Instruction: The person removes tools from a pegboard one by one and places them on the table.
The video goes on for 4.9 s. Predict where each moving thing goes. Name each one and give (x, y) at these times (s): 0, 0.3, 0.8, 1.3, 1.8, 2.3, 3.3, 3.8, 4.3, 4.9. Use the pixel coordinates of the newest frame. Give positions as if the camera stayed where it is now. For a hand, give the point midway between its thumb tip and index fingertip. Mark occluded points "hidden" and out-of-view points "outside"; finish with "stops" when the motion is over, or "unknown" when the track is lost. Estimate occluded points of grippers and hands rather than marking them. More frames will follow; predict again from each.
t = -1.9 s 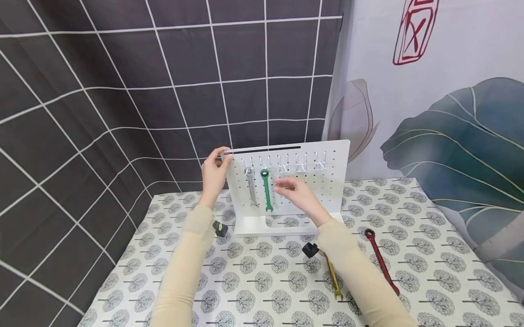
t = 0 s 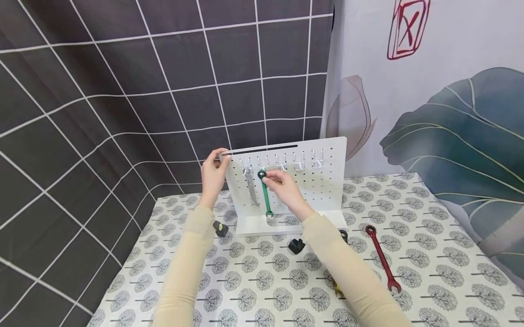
green wrench: (265, 193) (264, 195) (266, 196) (294, 189) (333, 181) (381, 182) (405, 224) (407, 237) (402, 243) (401, 247)
right hand: (267, 178) (265, 179) (267, 177) (296, 169) (338, 159) (393, 158) (414, 202) (414, 214) (407, 220) (404, 220)

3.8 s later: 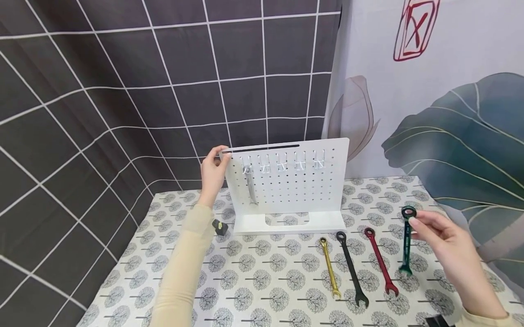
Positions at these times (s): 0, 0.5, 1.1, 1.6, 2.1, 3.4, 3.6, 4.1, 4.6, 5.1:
green wrench: (407, 242) (402, 248) (400, 251) (394, 252) stops
right hand: (416, 219) (407, 225) (404, 224) (394, 226) (391, 228) (393, 234) (392, 233) (369, 220) (329, 203) (298, 194)

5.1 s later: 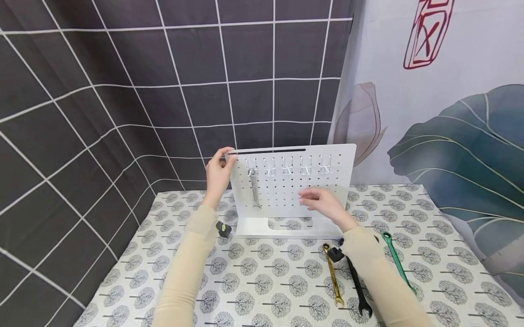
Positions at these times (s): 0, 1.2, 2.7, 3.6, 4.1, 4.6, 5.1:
silver wrench: (254, 189) (254, 189) (255, 194) (254, 196) (251, 200) (250, 207) (268, 200)
right hand: (303, 198) (266, 194) (257, 197) (257, 199) (252, 204) (251, 210) (269, 204)

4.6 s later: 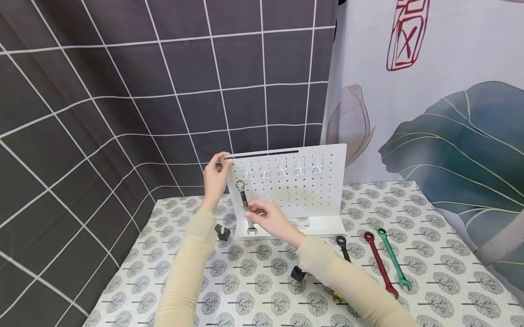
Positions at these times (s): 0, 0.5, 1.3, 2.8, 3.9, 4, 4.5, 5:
silver wrench: (246, 208) (263, 200) (324, 176) (426, 198) (429, 240) (428, 242) (428, 248) (423, 249)
right hand: (248, 211) (265, 204) (325, 180) (426, 198) (432, 236) (432, 237) (430, 242) (429, 241)

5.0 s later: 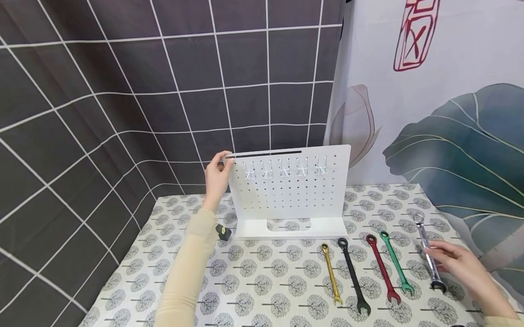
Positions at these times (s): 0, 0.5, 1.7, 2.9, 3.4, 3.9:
right hand: (433, 245) (429, 246) (423, 253) stops

